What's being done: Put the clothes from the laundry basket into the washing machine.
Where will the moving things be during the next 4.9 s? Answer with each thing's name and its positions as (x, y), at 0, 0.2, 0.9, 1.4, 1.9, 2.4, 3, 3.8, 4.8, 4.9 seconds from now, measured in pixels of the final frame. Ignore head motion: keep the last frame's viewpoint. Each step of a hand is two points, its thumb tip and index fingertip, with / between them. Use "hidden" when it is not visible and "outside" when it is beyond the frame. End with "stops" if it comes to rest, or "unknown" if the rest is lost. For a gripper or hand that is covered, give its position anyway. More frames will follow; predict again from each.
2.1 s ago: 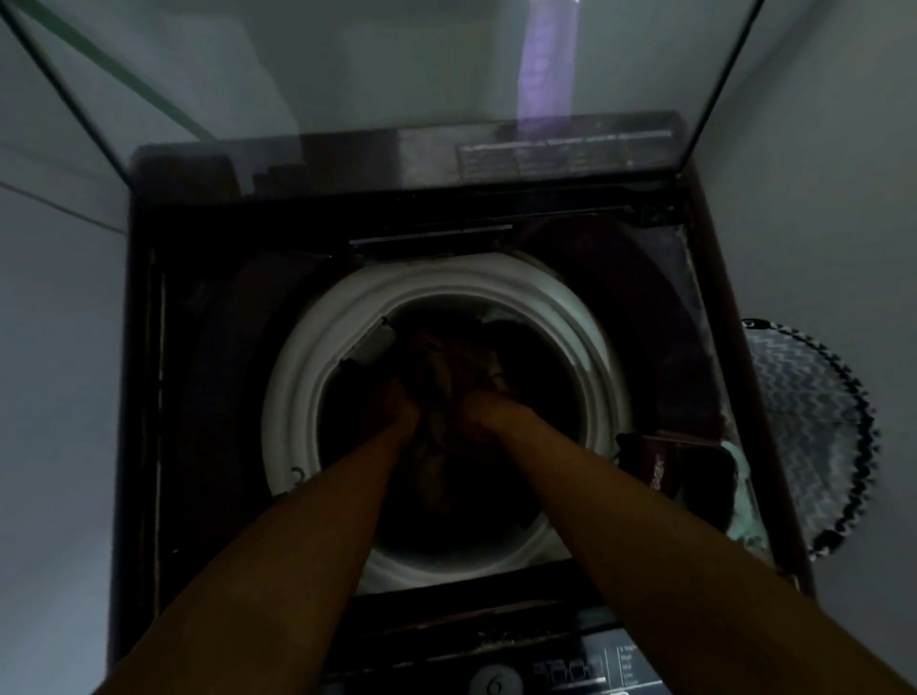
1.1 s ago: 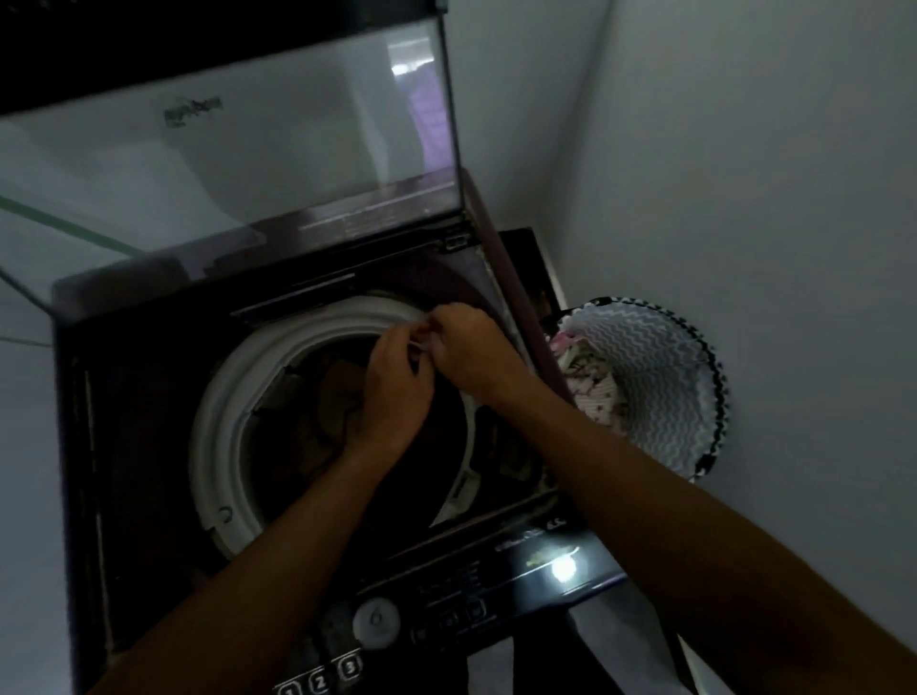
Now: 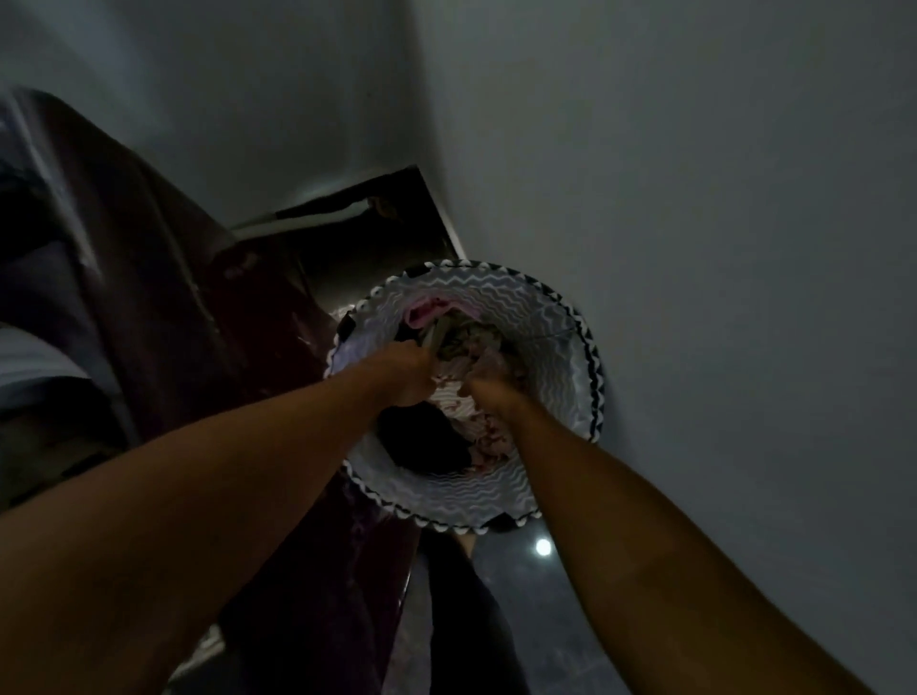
pink striped floral garment: (476, 418) (469, 417) (448, 401) (144, 453) outside outside (72, 508) (44, 463) outside outside
left hand: (426, 381)/(428, 374) (423, 386)/(426, 377) (464, 402)/(462, 319) (50, 373)/(73, 330) outside outside (55, 505)/(23, 361) (207, 447)/(150, 297) outside outside
right hand: (455, 395)/(474, 376) (447, 397)/(459, 390) (447, 311)/(461, 325) (274, 443)/(253, 378) outside/(26, 401) outside (34, 381)/(66, 341) (93, 419)/(180, 407) outside outside

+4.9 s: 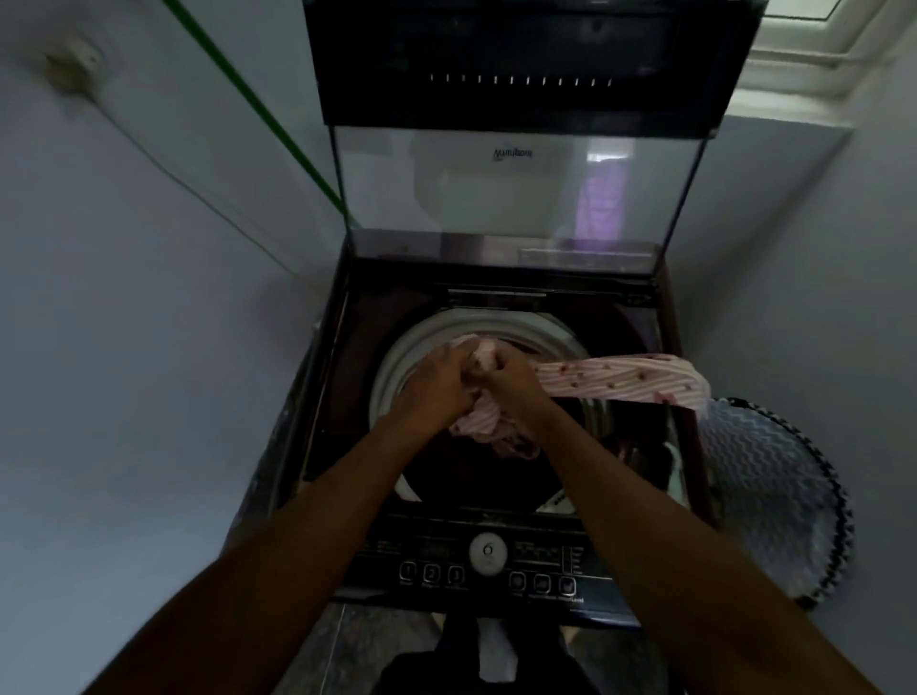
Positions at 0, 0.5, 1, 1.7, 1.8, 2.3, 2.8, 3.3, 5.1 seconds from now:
pink striped floral garment: (523, 390) (502, 383) (522, 386) (487, 398) (479, 398) (484, 400) (480, 398) (460, 377) (462, 379)
left hand: (479, 396)/(472, 344) (572, 395)/(583, 366) (677, 427)/(679, 369) (537, 360)/(529, 339) (506, 383)/(500, 358) (496, 408)/(489, 375) (481, 395)/(467, 375) (534, 364)/(537, 352) (700, 468)/(679, 453)
right hand: (463, 376)/(467, 368) (578, 374)/(587, 351) (682, 379)/(676, 377) (534, 347)/(530, 361) (500, 371)/(501, 367) (478, 411)/(497, 376) (479, 391)/(496, 371) (535, 376)/(537, 371) (710, 485)/(708, 488)

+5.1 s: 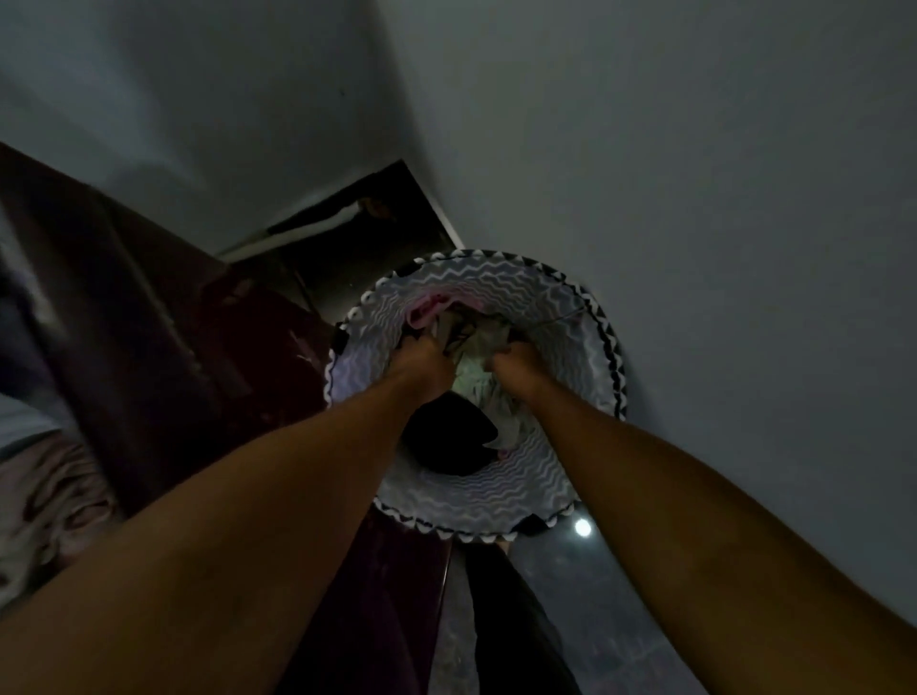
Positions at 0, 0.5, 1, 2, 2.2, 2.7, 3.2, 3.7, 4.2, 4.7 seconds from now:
cream and green patterned sheet: (480, 373) (479, 373) (476, 371) (434, 523) (386, 619) hidden outside outside (149, 542) outside
left hand: (450, 360)/(430, 351) (457, 368)/(435, 343) (458, 367)/(432, 329) (464, 427)/(455, 322) (338, 409)/(385, 295) unknown

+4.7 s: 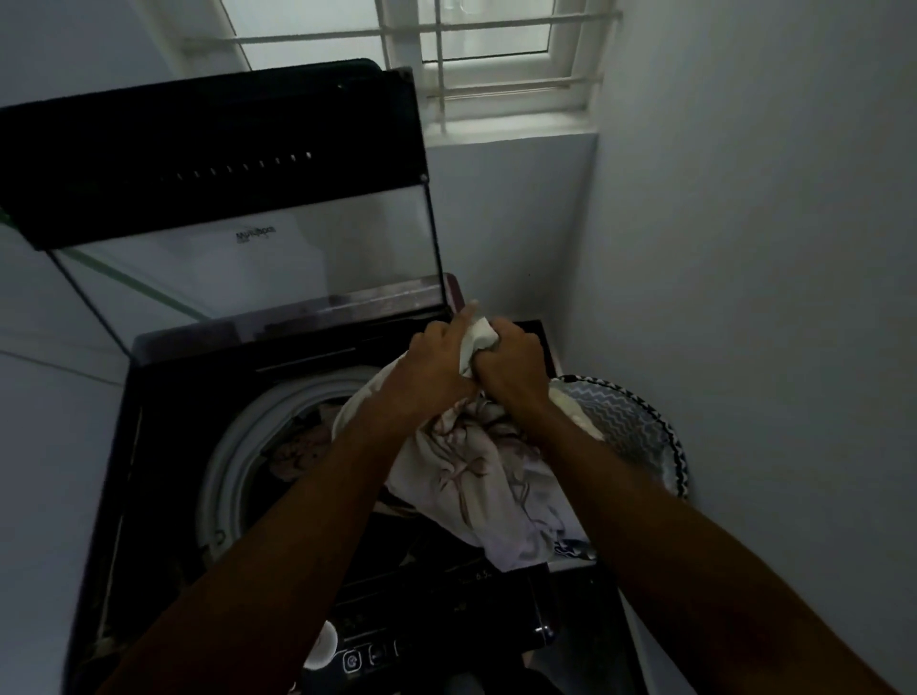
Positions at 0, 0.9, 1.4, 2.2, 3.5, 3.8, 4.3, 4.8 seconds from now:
cream and green patterned sheet: (473, 451) (403, 443) (425, 453) (431, 465) (425, 454) (423, 461) (423, 473) (415, 470)
left hand: (488, 382)/(468, 307) (270, 440)/(256, 393) (347, 424)/(335, 386) (462, 433)/(440, 379) (300, 491)/(310, 448) (326, 439)/(335, 420) (471, 412)/(459, 362) (495, 429)/(472, 350)
right hand: (478, 353)/(478, 352) (242, 415)/(244, 411) (326, 412)/(330, 382) (452, 393)/(487, 369) (295, 476)/(317, 445) (324, 431)/(336, 424) (461, 370)/(487, 340) (471, 369)/(478, 373)

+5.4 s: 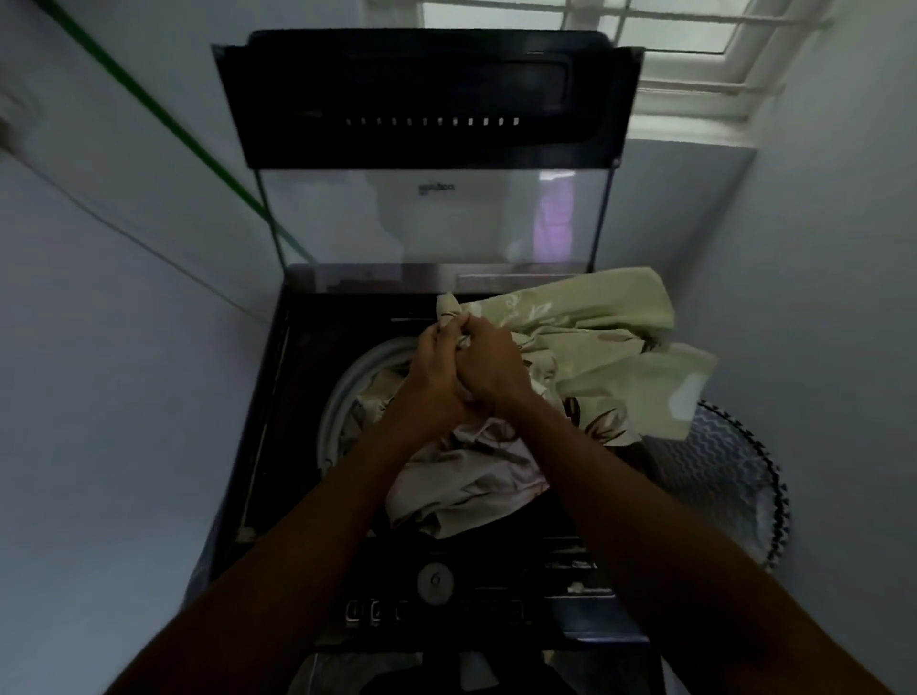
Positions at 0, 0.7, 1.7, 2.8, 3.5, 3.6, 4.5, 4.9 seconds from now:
cream and green patterned sheet: (523, 401) (500, 414) (457, 438) (445, 451) (465, 472) stops
left hand: (489, 397)/(457, 318) (413, 460)/(411, 395) (506, 417)/(492, 350) (434, 481)/(434, 412) (470, 477)/(468, 418) (467, 463)/(465, 416) (447, 430)/(445, 401) (472, 410)/(472, 387)
right hand: (448, 337)/(452, 336) (395, 431)/(398, 419) (504, 381)/(496, 365) (447, 482)/(457, 419) (476, 478)/(498, 457) (476, 458)/(503, 436) (478, 413)/(482, 415) (494, 398)/(497, 403)

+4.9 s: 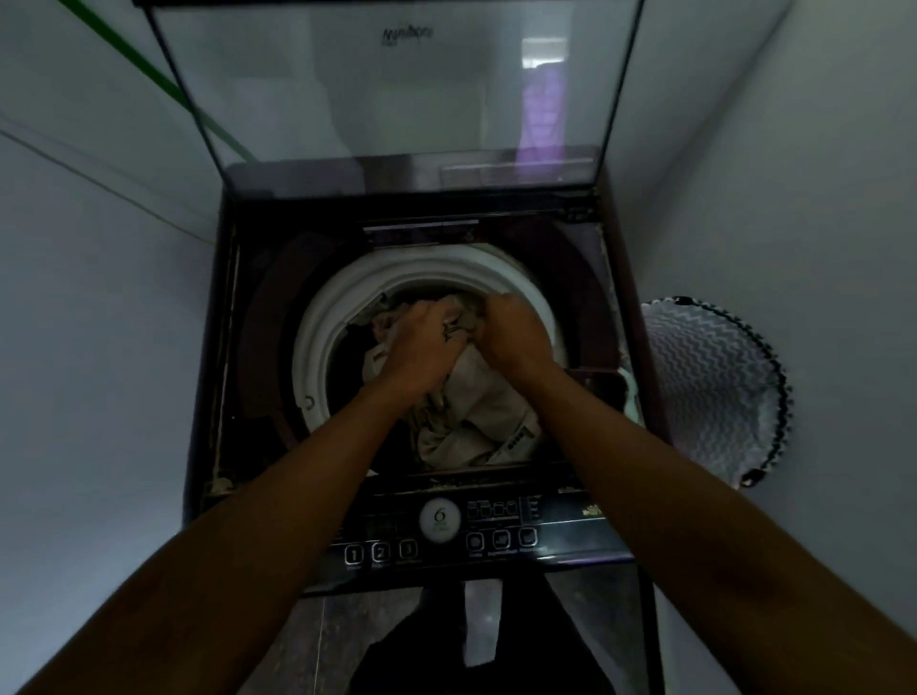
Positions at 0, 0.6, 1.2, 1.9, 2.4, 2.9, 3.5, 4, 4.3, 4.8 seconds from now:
cream and green patterned sheet: (461, 394) (438, 338) stops
black garment: hidden hidden (630, 417) (610, 416) (670, 392) (746, 370) (797, 357) (742, 280) (575, 281) (535, 340)
left hand: (460, 331)/(458, 306) (658, 323)/(664, 299) (663, 377)/(657, 370) (602, 387)/(594, 381) (646, 392)/(636, 362) (714, 351)/(720, 345) (852, 309)/(853, 287) (762, 126)/(742, 129) (552, 155)/(546, 127) (493, 302)/(475, 265)
right hand: (484, 317)/(488, 322) (678, 314)/(672, 301) (660, 407)/(662, 412) unknown

